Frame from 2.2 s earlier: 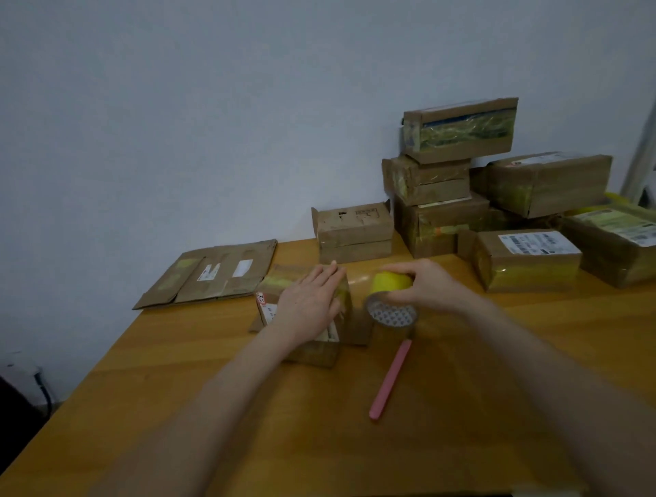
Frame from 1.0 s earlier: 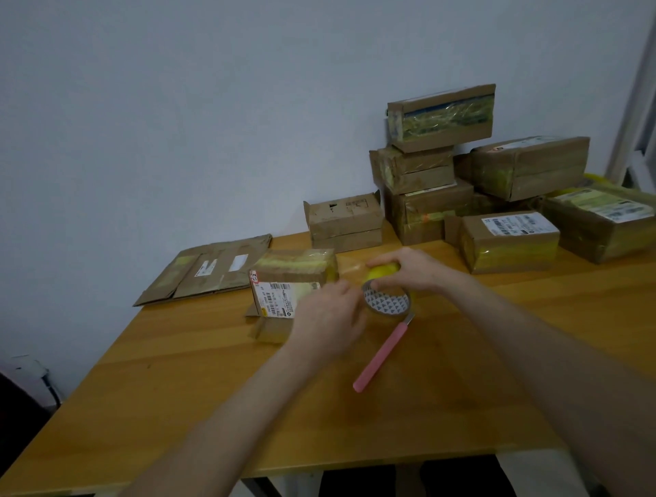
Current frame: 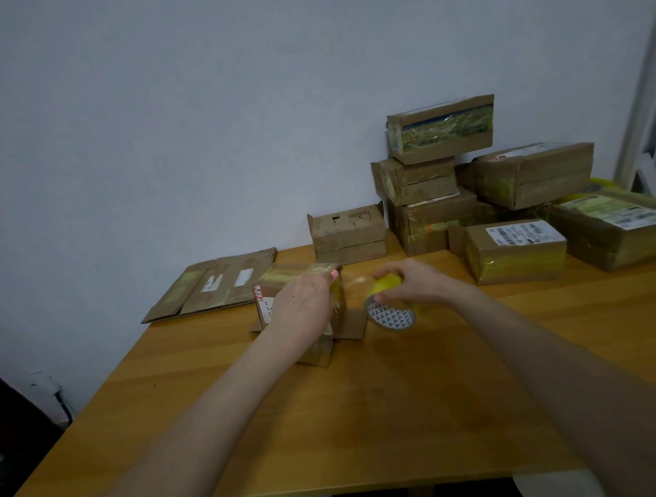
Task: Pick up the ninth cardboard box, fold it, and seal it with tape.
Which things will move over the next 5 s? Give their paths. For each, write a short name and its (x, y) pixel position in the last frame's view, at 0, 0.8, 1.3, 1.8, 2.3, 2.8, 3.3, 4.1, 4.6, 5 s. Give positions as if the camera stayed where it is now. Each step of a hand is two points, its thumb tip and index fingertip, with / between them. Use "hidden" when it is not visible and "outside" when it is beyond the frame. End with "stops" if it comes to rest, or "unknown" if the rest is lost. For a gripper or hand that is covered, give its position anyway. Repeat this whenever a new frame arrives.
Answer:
pink utility knife: (333, 277) (330, 284) (330, 284) (331, 285) (331, 286) (332, 285) (333, 284) (332, 290) (333, 295) (335, 306)
left hand: (330, 281)/(331, 265) (325, 293)/(329, 265) (323, 298)/(331, 268) (333, 290)/(332, 285) (330, 292)/(333, 279) (337, 296)/(331, 293) (334, 286)/(324, 286) (335, 292)/(328, 288) (334, 293)/(329, 287) (342, 286)/(329, 297)
right hand: (373, 297)/(371, 274) (376, 301)/(377, 268) (378, 302)/(378, 274) (378, 303)/(372, 277) (378, 304)/(382, 274) (377, 306)/(378, 274) (376, 296)/(381, 265) (373, 297)/(376, 265) (372, 300)/(377, 269) (369, 297)/(373, 266)

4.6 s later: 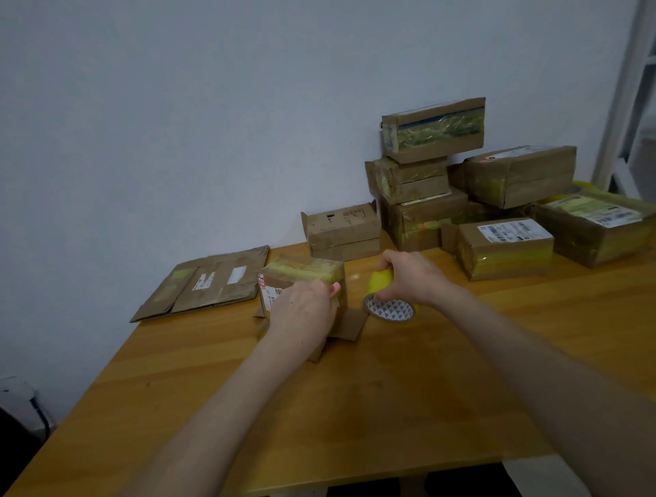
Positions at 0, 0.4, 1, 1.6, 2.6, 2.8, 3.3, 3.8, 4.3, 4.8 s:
small cardboard box with shipping label: (300, 294) (300, 294) (300, 294) (300, 294) (300, 294) (300, 294) (300, 294) (300, 294) (274, 298) (282, 301)
yellow tape roll: (388, 296) (384, 291) (388, 285) (418, 263) (433, 263) (436, 265) (443, 266) (480, 303) (489, 300) (489, 300)
pink utility knife: (335, 289) (337, 300) (340, 316) (380, 356) stops
left hand: (335, 287)/(329, 282) (343, 281)/(329, 292) (335, 317)/(327, 308) (398, 248)/(394, 245) (404, 239)/(404, 237) (409, 242)/(414, 237) (416, 242)/(413, 240) (396, 267)/(400, 263) (265, 247)/(255, 241) (261, 263)/(264, 278)
right hand: (371, 295)/(375, 265) (369, 292)/(371, 261) (380, 285)/(389, 257) (414, 284)/(428, 248) (430, 281)/(444, 249) (432, 284)/(448, 251) (438, 286)/(454, 249) (468, 320)/(468, 288) (279, 261)/(299, 239) (302, 274)/(325, 274)

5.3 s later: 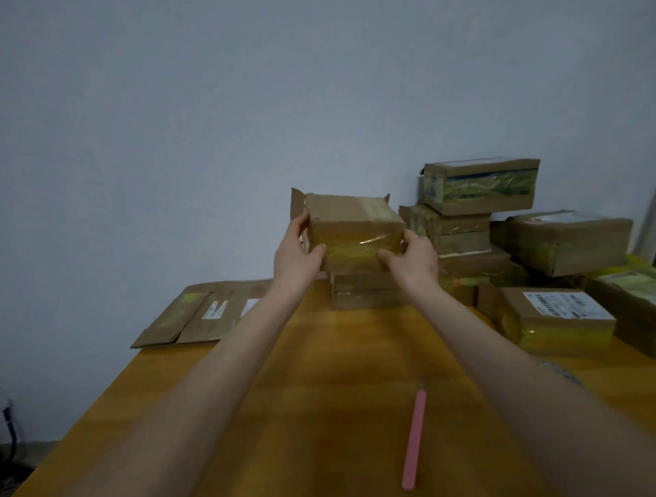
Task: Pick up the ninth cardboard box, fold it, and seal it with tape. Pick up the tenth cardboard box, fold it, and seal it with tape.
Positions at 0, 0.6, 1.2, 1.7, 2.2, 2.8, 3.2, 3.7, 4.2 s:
small cardboard box with shipping label: (352, 233) (375, 238) stops
larger cardboard box with two torn white labels: (210, 312) (210, 312) (218, 309) (253, 315) (287, 327) (272, 336) (272, 334) (273, 330) (279, 328)
left hand: (322, 242)/(306, 211) (336, 259)/(328, 238) (231, 320)/(225, 320) (199, 307)/(154, 302) (248, 330)/(230, 299) (210, 312)/(194, 270) (216, 302)/(191, 262) (173, 266)/(169, 236) (213, 243)/(220, 247)
right hand: (380, 246)/(391, 235) (376, 249)/(390, 225) (255, 311)/(272, 307) (303, 308)/(307, 294) (317, 337)/(347, 291) (313, 303)/(332, 244) (315, 300)/(341, 239) (343, 224)/(349, 223) (313, 228)/(329, 234)

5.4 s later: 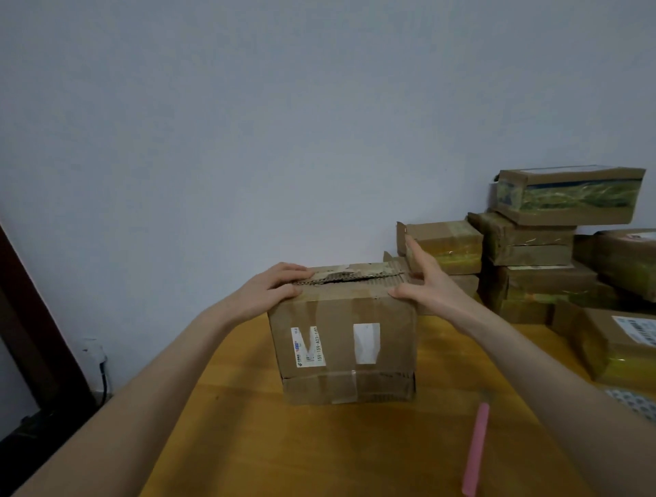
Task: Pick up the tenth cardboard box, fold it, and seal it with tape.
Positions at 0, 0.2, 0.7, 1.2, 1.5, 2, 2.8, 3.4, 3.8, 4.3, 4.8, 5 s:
yellow tape roll: (633, 404) (633, 404) (633, 404) (633, 404) (633, 404) (633, 404) (633, 404) (633, 404) (633, 404) (547, 344) (405, 268) (403, 270)
larger cardboard box with two torn white labels: (344, 334) (344, 335) (347, 336) (344, 351) (354, 344) (366, 342) (362, 345) (365, 346) stops
left hand: (302, 285)/(317, 273) (313, 300)/(315, 271) (309, 308)/(312, 263) (307, 322)/(312, 280) (323, 310)/(319, 277) (338, 312)/(330, 271) (375, 324)/(366, 286) (386, 327)/(375, 276) (397, 312)/(381, 278) (390, 316)/(372, 286) (365, 321)/(363, 289) (365, 327)/(347, 277)
right hand: (382, 288)/(400, 239) (368, 301)/(372, 266) (378, 305)/(379, 269) (374, 322)/(380, 284) (382, 307)/(390, 278) (387, 305)/(401, 271) (389, 326)/(398, 290) (396, 339)/(412, 278) (515, 353)/(533, 331) (565, 348)/(559, 331) (419, 259)/(412, 252) (418, 264)/(408, 259)

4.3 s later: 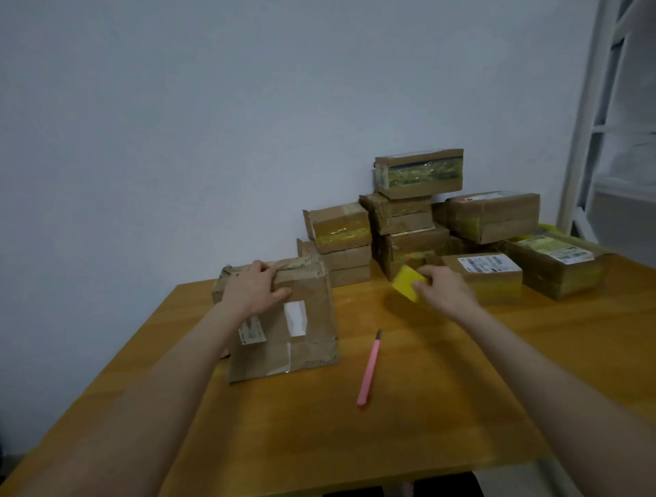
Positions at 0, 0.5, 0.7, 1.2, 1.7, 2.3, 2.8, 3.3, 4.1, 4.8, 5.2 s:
yellow tape roll: (411, 284) (302, 243) (300, 246) (259, 262) (256, 257) (259, 256) (260, 263) (264, 257) (309, 250) (352, 253) (350, 257)
left hand: (292, 285)/(277, 264) (272, 293)/(269, 267) (273, 298)/(254, 260) (257, 301)/(249, 278) (232, 246)/(230, 253) (183, 261)/(185, 269) (209, 303)/(215, 308) (257, 305)/(245, 258) (251, 310)/(245, 266) (260, 307)/(264, 264) (239, 273)/(231, 276)
right hand: (415, 280)/(414, 271) (310, 233)/(305, 230) (309, 237)/(302, 235) (262, 237)/(256, 237) (254, 229)/(248, 236) (245, 249)/(249, 231) (245, 258)/(250, 240) (271, 269)/(273, 252) (285, 244)/(283, 227) (331, 245)/(332, 234) (330, 238)/(334, 230)

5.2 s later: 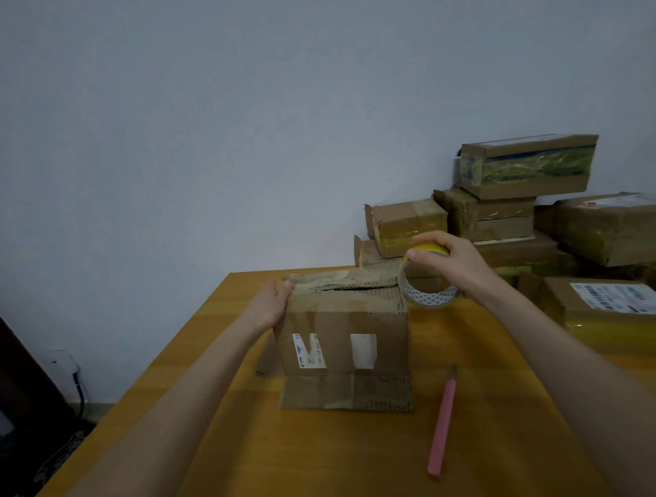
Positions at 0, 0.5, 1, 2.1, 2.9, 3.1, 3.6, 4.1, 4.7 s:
yellow tape roll: (428, 275) (432, 278) (440, 307) (453, 341) (451, 340) (455, 338) (441, 334) (449, 333) (457, 331)
pink utility knife: (442, 425) (442, 425) (442, 425) (442, 425) (442, 425) (442, 425) (442, 425) (442, 425) (452, 412)
left hand: (293, 280)/(284, 280) (394, 331)/(377, 268) (339, 289)/(320, 279) (401, 323)/(396, 269) (397, 322)/(401, 273) (404, 323)/(406, 271) (387, 327)/(392, 261) (388, 336)/(376, 269) (439, 423)/(427, 421)
right hand: (405, 251)/(410, 240) (439, 284)/(438, 259) (453, 317)/(448, 275) (457, 345)/(451, 304) (447, 346)/(455, 309) (449, 342)/(455, 303) (448, 333)/(440, 300) (457, 341)/(454, 308) (455, 331)/(465, 295)

